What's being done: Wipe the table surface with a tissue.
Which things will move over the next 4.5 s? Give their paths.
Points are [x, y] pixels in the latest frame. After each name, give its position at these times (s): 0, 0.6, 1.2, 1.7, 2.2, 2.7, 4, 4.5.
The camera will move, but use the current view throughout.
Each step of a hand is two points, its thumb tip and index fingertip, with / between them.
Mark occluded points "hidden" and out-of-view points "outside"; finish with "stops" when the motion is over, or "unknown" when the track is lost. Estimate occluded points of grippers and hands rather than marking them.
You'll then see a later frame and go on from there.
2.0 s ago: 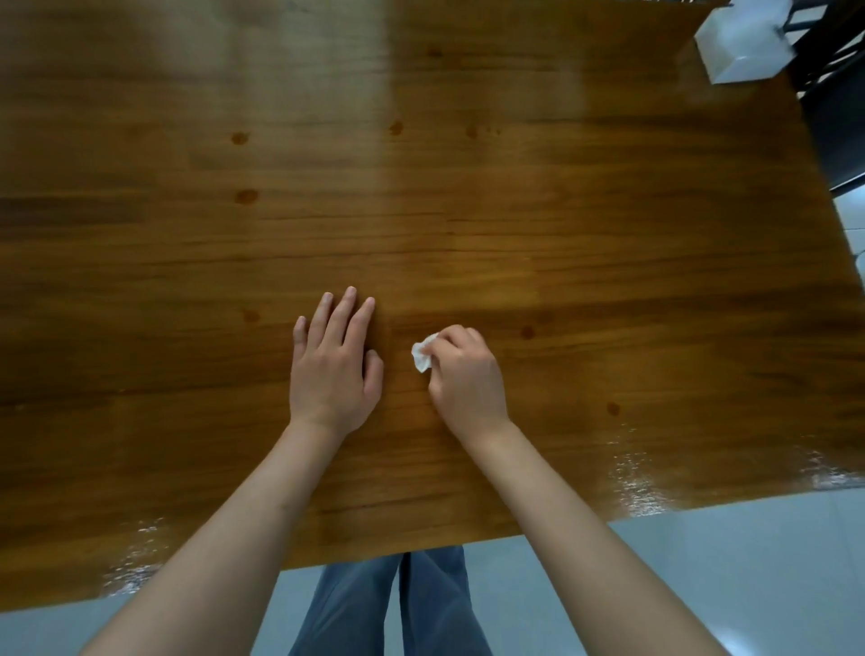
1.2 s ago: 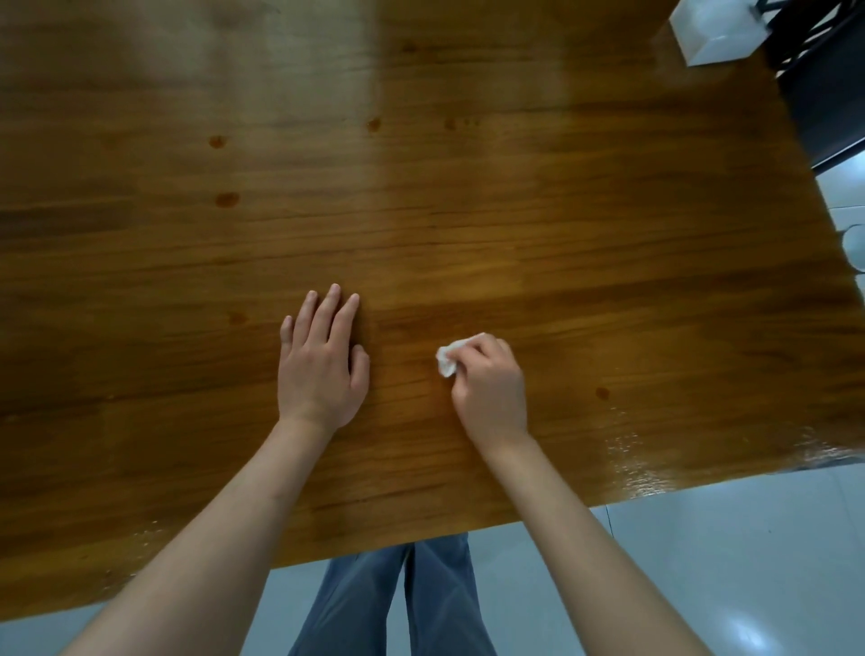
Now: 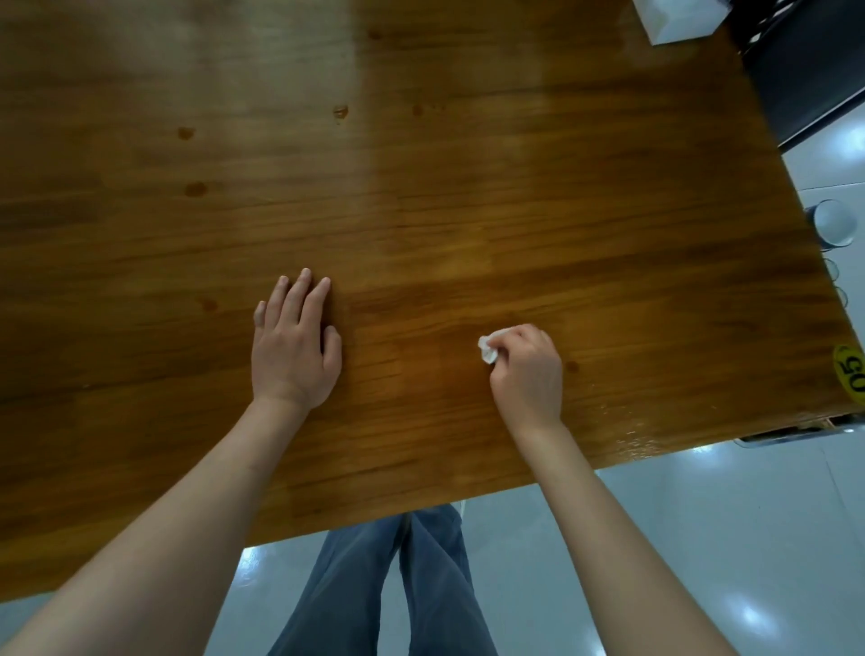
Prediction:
crumpled white tissue: [491, 346] [570, 347] [536, 375] [578, 348] [472, 359] [211, 302] [200, 253] [99, 128]
left hand: [332, 322]/[322, 280] [452, 372]/[450, 326] [448, 369]/[443, 321] [447, 368]/[443, 326] [335, 402]/[339, 360] [89, 301]/[71, 255] [99, 262]/[87, 220] [26, 155]/[16, 121]
right hand: [500, 346]/[491, 341] [591, 352]/[574, 341] [553, 379]/[540, 372] [596, 357]/[584, 346] [488, 362]/[473, 357] [226, 299]/[216, 288] [219, 256]/[202, 258] [112, 115]/[106, 123]

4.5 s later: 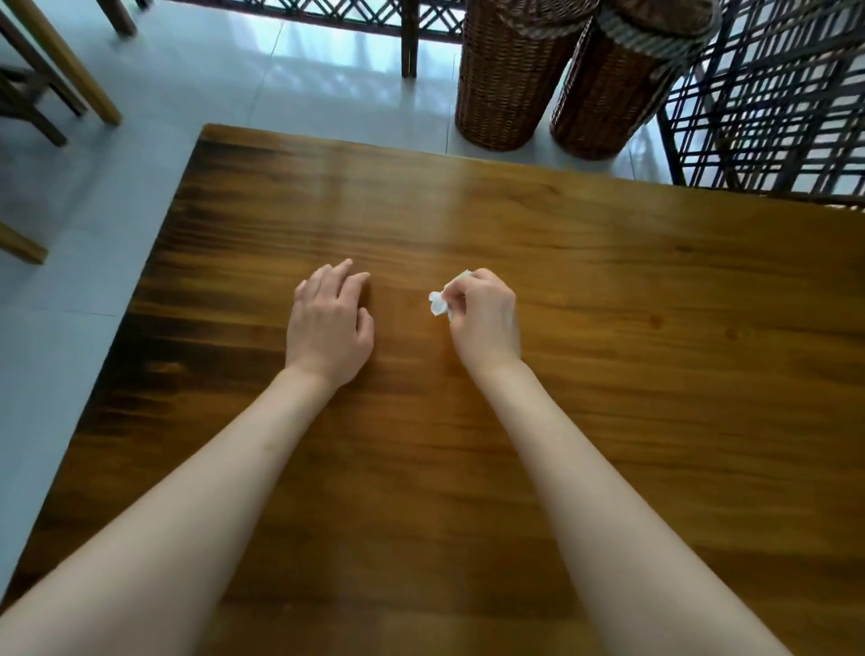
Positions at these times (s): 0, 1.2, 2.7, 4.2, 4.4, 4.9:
crumpled white tissue: [441, 299] [426, 287] [505, 316] [466, 379] [459, 403] [362, 505]
left hand: [363, 306]/[360, 271] [375, 299]/[376, 260] [375, 297]/[376, 259] [369, 295]/[376, 256] [371, 300]/[376, 262] [129, 475]/[142, 432]
right hand: [461, 292]/[446, 295] [434, 285]/[421, 284] [520, 320]/[507, 317] [479, 386]/[469, 383] [473, 400]/[460, 399] [373, 503]/[364, 502]

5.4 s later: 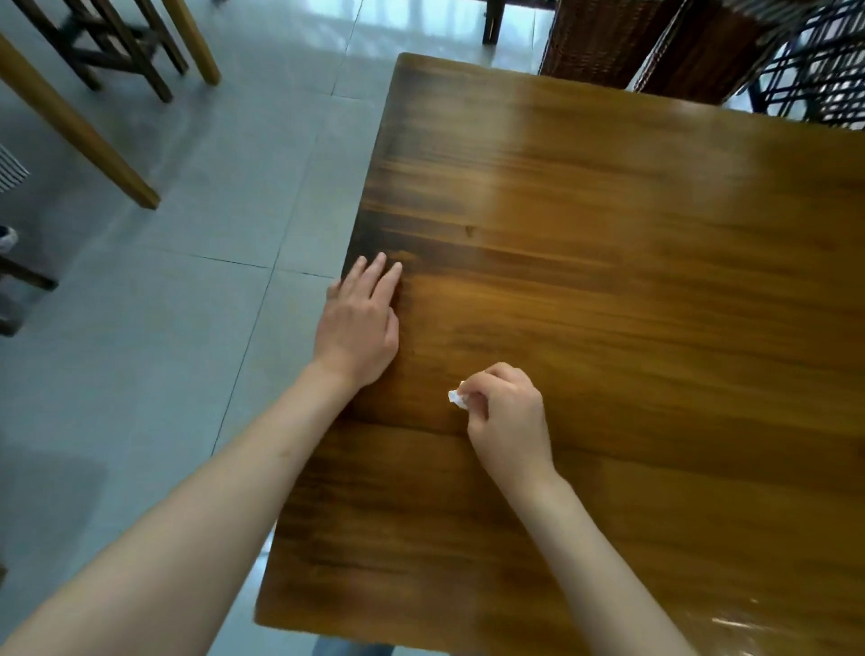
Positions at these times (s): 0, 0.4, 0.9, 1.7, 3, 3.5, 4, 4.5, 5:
crumpled white tissue: [458, 396] [453, 349] [464, 395] [458, 236] [587, 256] [802, 268] [817, 227] [815, 272] [835, 159]
left hand: [392, 304]/[396, 261] [395, 305]/[400, 262] [393, 308]/[399, 267] [424, 226]/[429, 188] [418, 225]/[426, 190] [690, 242]/[694, 199] [764, 235]/[770, 197] stops
right hand: [472, 388]/[461, 388] [464, 338]/[456, 335] [477, 406]/[464, 398] [479, 228]/[463, 229] [611, 249]/[597, 241] [828, 267]/[806, 258] [846, 220]/[823, 218] [839, 262]/[816, 261] [857, 154]/[843, 149]

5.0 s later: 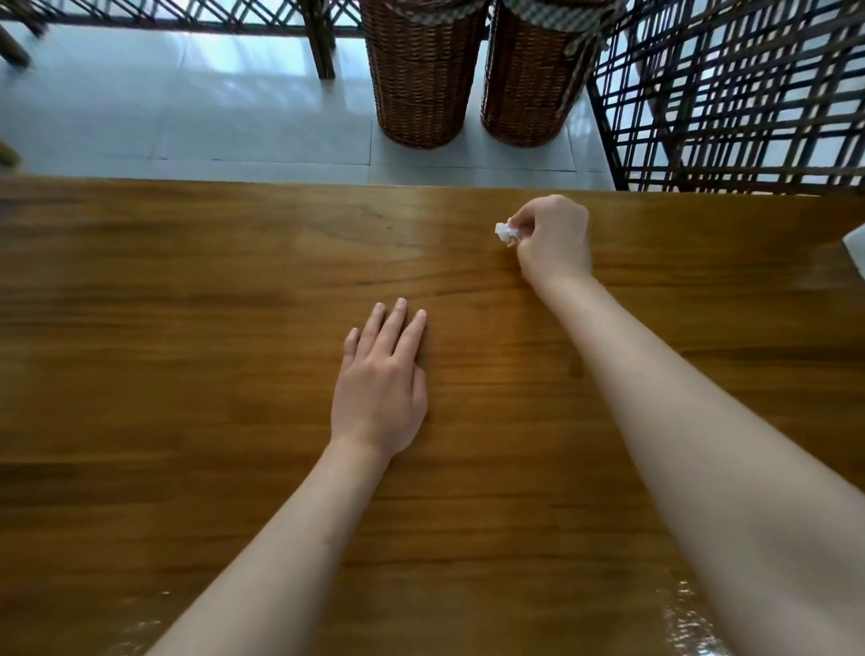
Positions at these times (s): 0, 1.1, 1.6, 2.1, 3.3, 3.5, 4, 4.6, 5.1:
crumpled white tissue: [507, 233] [497, 242] [530, 273] [560, 333] [574, 388] [603, 386] [739, 258] [629, 243] [626, 346]
left hand: [413, 355]/[418, 306] [413, 354]/[416, 307] [413, 355]/[416, 305] [413, 353]/[416, 306] [412, 355]/[415, 306] [407, 359]/[410, 311] [562, 303]/[567, 254] [558, 308]/[556, 266] [550, 306]/[556, 262]
right hand: [525, 227]/[514, 219] [515, 234]/[504, 230] [543, 263]/[533, 266] [580, 328]/[569, 322] [585, 401]/[577, 381] [614, 391]/[609, 378] [745, 258]/[744, 244] [646, 247]/[628, 248] [642, 349]/[623, 348]

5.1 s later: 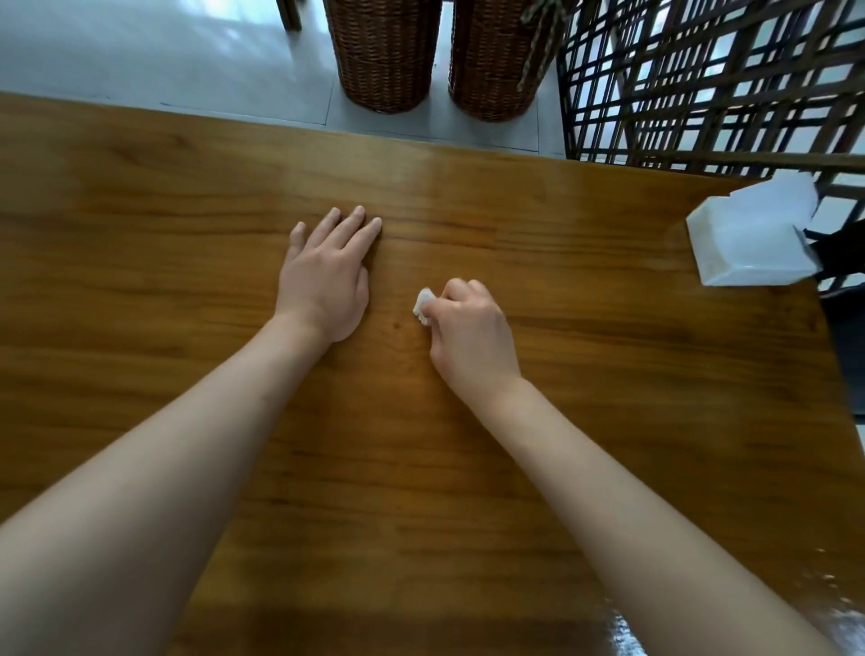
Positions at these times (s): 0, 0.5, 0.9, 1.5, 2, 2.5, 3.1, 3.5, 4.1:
crumpled white tissue: [424, 306] [386, 318] [386, 403] outside outside hidden hidden hidden hidden
left hand: [358, 258]/[373, 214] [313, 390]/[318, 336] [312, 384]/[321, 332] outside outside unknown
right hand: [437, 309]/[426, 308] [407, 322]/[386, 325] [397, 403]/[383, 397] outside outside unknown

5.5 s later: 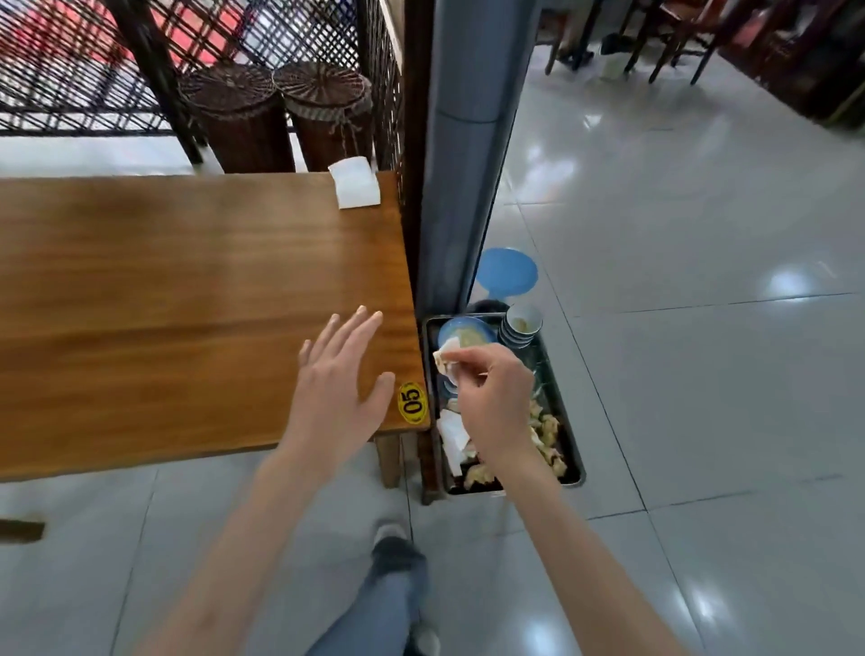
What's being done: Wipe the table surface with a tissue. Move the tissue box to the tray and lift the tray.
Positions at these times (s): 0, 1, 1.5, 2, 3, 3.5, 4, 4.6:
crumpled white tissue: [447, 358] [560, 362] [555, 386] [541, 403] hidden hidden hidden hidden
white tissue box: [355, 185] [355, 185] [355, 185] [355, 185] [355, 185] [355, 185] [353, 186] [396, 213]
left hand: [390, 366]/[382, 304] [495, 353]/[484, 315] [510, 364]/[499, 332] [495, 388]/[486, 359] [290, 228]/[276, 200] [338, 213]/[325, 189] [343, 202]/[338, 187] [383, 230]/[380, 202]
right hand: [458, 363]/[446, 352] [567, 369]/[557, 363] [561, 391]/[554, 387] [551, 407]/[541, 401] [353, 237]/[366, 223] [368, 209]/[381, 187] [363, 201]/[370, 189] [404, 235]/[415, 218]

